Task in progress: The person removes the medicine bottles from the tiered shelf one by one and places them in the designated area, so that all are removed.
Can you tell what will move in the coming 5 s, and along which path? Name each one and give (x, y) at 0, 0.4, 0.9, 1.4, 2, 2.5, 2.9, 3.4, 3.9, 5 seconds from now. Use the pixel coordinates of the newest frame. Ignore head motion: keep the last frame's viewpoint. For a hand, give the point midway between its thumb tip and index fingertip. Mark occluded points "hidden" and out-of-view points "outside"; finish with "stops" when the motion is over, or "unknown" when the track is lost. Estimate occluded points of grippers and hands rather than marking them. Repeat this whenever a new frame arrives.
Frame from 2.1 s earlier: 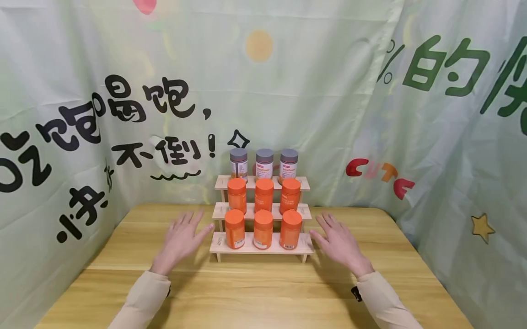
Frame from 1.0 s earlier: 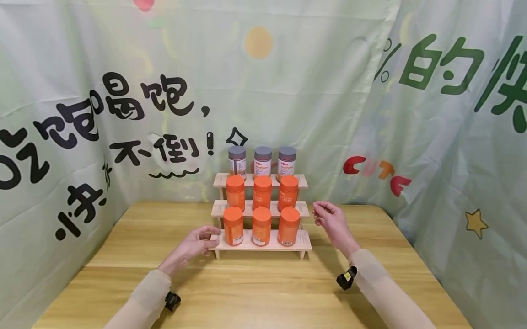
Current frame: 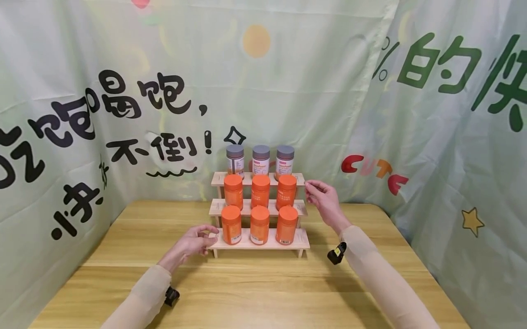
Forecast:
gray-capped medicine bottle: (285, 160) (285, 160) (285, 160) (285, 160) (285, 161) (288, 160) (297, 158) (309, 162) (321, 169) (322, 187)
right hand: (310, 184) (306, 173) (302, 159) (294, 153) (290, 154) (293, 153) (302, 151) (315, 151) (326, 158) (325, 179)

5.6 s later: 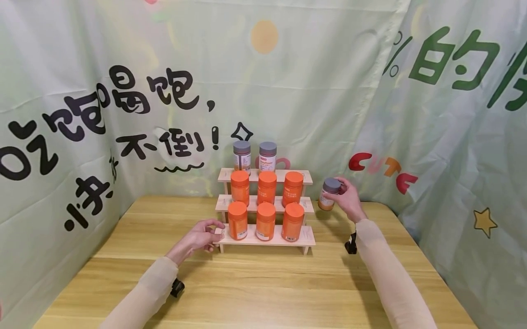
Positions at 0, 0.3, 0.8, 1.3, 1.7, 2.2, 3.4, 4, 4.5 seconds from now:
gray-capped medicine bottle: (329, 194) (326, 198) (325, 203) stops
right hand: (334, 186) (330, 191) (329, 196) (329, 198) (328, 198) (328, 197) (331, 174) (314, 162) (298, 158)

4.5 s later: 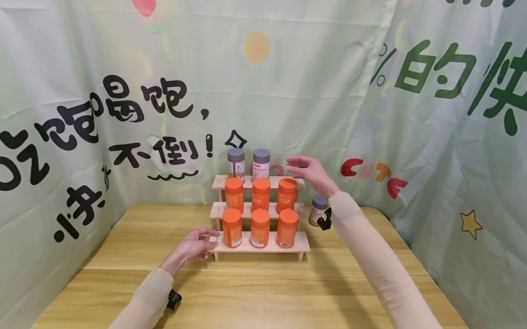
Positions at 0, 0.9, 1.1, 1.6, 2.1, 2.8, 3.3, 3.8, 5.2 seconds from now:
gray-capped medicine bottle: (261, 164) (261, 164) (261, 164) (261, 164) (260, 163) (268, 157) (280, 154) (294, 151) (324, 173)
right hand: (291, 164) (273, 155) (270, 155) (266, 157) (263, 157) (270, 147) (281, 144) (298, 140) (330, 163)

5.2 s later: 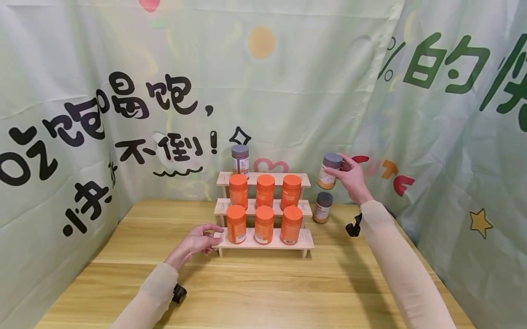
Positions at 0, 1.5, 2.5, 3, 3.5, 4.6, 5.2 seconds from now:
gray-capped medicine bottle: (329, 171) (346, 188) (345, 204) (345, 209) stops
right hand: (335, 160) (351, 178) (354, 194) (352, 200) (353, 200) (353, 200) (360, 190)

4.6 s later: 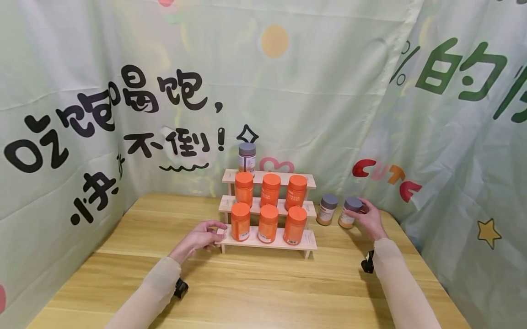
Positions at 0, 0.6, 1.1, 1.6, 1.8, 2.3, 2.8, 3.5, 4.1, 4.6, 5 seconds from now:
right hand: (358, 203) (366, 194) (348, 184) (324, 176) (316, 171) (300, 161) (287, 156) (274, 155) (261, 150) (252, 148) (250, 149)

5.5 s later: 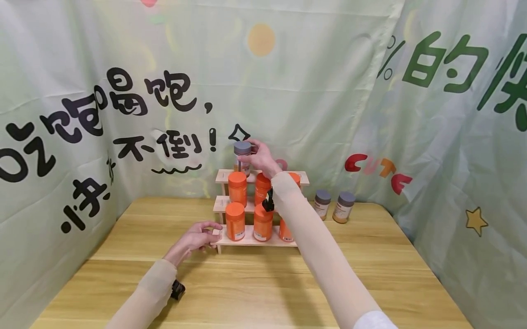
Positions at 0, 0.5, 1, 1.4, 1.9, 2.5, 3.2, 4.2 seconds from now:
gray-capped medicine bottle: (242, 158) (248, 149) (260, 146) (272, 148) (288, 149) (301, 158) (316, 159) (339, 170)
right hand: (244, 148) (250, 137) (264, 133) (276, 137) (293, 140) (308, 147) (322, 148) (345, 158)

